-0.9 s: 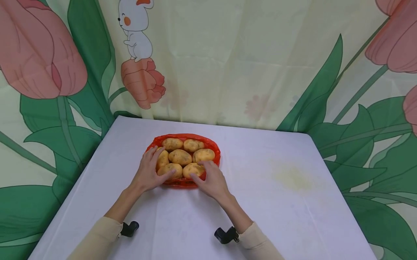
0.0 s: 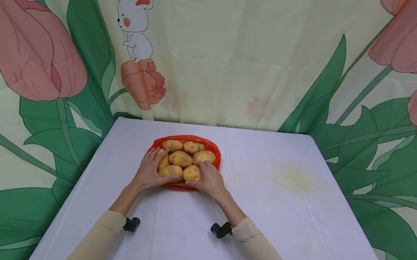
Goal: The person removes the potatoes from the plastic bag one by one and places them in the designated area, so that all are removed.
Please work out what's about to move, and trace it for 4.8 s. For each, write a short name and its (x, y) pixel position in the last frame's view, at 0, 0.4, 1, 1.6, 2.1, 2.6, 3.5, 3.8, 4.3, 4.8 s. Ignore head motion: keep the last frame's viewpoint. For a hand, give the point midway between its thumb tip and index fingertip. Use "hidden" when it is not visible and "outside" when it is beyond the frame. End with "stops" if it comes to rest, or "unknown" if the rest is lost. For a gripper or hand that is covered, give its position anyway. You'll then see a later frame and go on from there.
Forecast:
yellow potato: (193, 173) (193, 173) (195, 169) (208, 163) (226, 157) (233, 155) (235, 154) (233, 153) (227, 156) (227, 156)
right hand: (193, 174) (193, 174) (194, 169) (209, 163) (229, 157) (238, 153) (241, 152) (240, 153) (238, 153) (235, 153)

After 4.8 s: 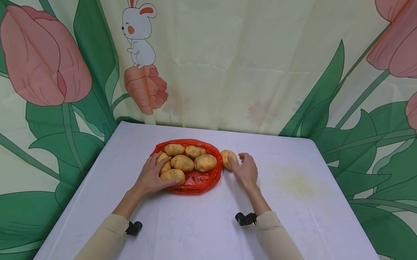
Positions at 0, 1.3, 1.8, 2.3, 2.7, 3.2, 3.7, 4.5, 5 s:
yellow potato: (205, 163) (204, 163) (204, 164) (204, 162) (214, 158) (239, 158) (251, 160) stops
right hand: (236, 157) (204, 163) (205, 164) (206, 162) (216, 158) (240, 158) (254, 162) stops

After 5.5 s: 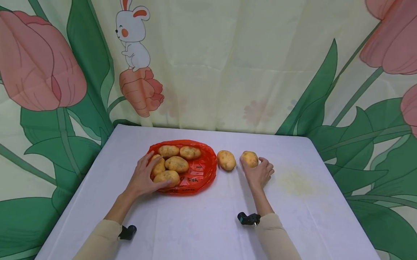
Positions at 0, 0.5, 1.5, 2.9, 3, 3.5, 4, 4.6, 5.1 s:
yellow potato: (177, 165) (177, 165) (176, 164) (183, 160) (184, 160) (201, 161) (226, 161) (253, 162) (270, 164)
left hand: (167, 169) (152, 160) stops
right hand: (253, 160) (229, 156) (179, 167) (184, 165) (186, 165) (203, 166) (228, 167) (257, 166) (273, 166)

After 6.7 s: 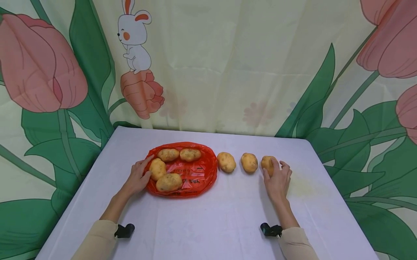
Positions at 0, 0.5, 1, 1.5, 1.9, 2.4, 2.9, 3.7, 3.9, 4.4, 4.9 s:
yellow potato: (169, 183) (169, 183) (169, 183) (169, 183) (169, 183) (170, 183) (169, 184) (187, 179) (197, 180) (219, 187) (231, 189)
right hand: (271, 165) (251, 161) (213, 164) (184, 174) (171, 183) (169, 184) (169, 185) (189, 179) (200, 181) (223, 186) (235, 188)

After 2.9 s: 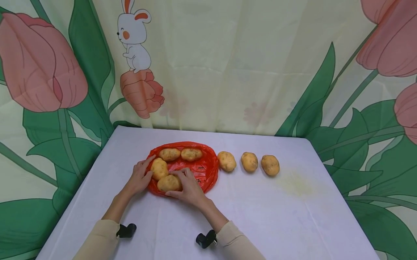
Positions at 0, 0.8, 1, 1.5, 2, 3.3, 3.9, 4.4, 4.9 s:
yellow potato: (169, 183) (187, 178) (198, 179) (220, 186) (231, 188) (235, 188) stops
right hand: (169, 184) (189, 178) (201, 180) (223, 185) (236, 187) (240, 184) (210, 181) (173, 182) (165, 173)

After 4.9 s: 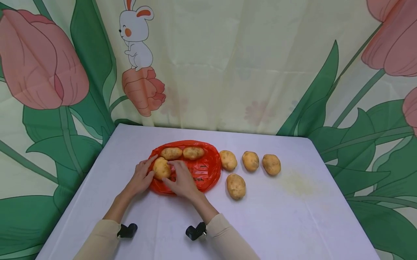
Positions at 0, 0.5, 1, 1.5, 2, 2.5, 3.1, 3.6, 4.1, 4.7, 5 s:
yellow potato: (162, 169) (161, 169) (162, 169) (170, 171) (182, 179) (210, 183) (246, 178) (258, 182) (259, 187) stops
right hand: (166, 172) (163, 169) (163, 170) (171, 173) (185, 183) (213, 186) (251, 183) (263, 186) (264, 189) (263, 190) (262, 186)

